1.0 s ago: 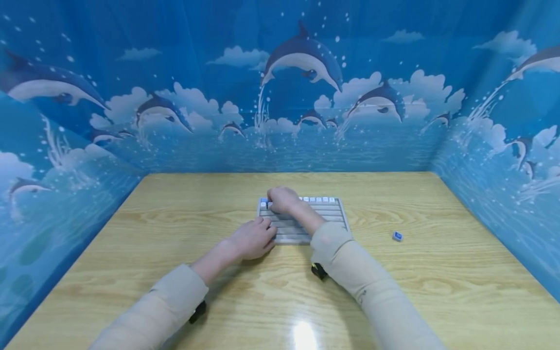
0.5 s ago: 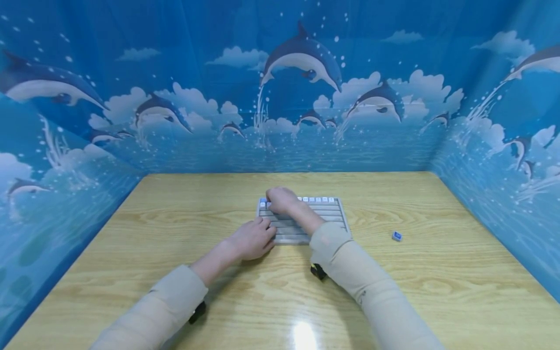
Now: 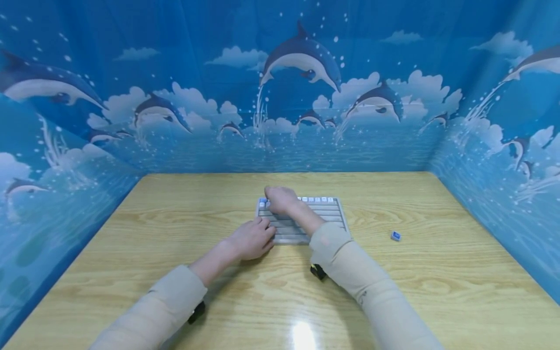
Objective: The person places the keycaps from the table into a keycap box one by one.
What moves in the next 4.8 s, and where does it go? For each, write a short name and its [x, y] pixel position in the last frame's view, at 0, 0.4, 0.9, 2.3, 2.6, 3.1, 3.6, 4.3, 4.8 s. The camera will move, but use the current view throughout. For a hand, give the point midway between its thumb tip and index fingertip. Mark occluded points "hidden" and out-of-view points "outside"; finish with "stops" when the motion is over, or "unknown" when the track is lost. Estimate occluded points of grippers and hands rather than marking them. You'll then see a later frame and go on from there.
blue keycap: [396, 236] [396, 236] [396, 236] [396, 236] [396, 236] [399, 238] [393, 229] [385, 216] [371, 210]
right hand: [267, 202] [275, 204] [293, 206] [367, 213] [385, 228] [390, 237] [396, 236] [385, 220] [368, 210]

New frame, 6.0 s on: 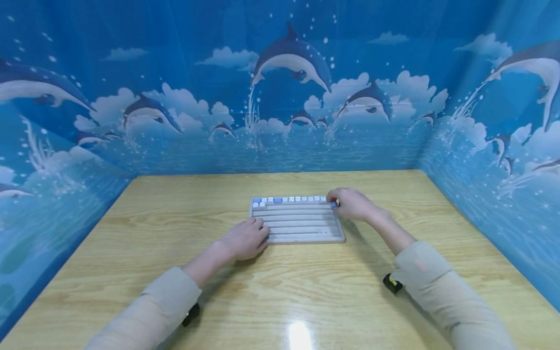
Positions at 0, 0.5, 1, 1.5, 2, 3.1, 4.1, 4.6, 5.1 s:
blue keycap: [333, 204] [325, 205] [311, 202] [296, 201] [283, 201] [266, 206] stops
right hand: [330, 204] [320, 207] [307, 202] [292, 202] [280, 201] [268, 204] stops

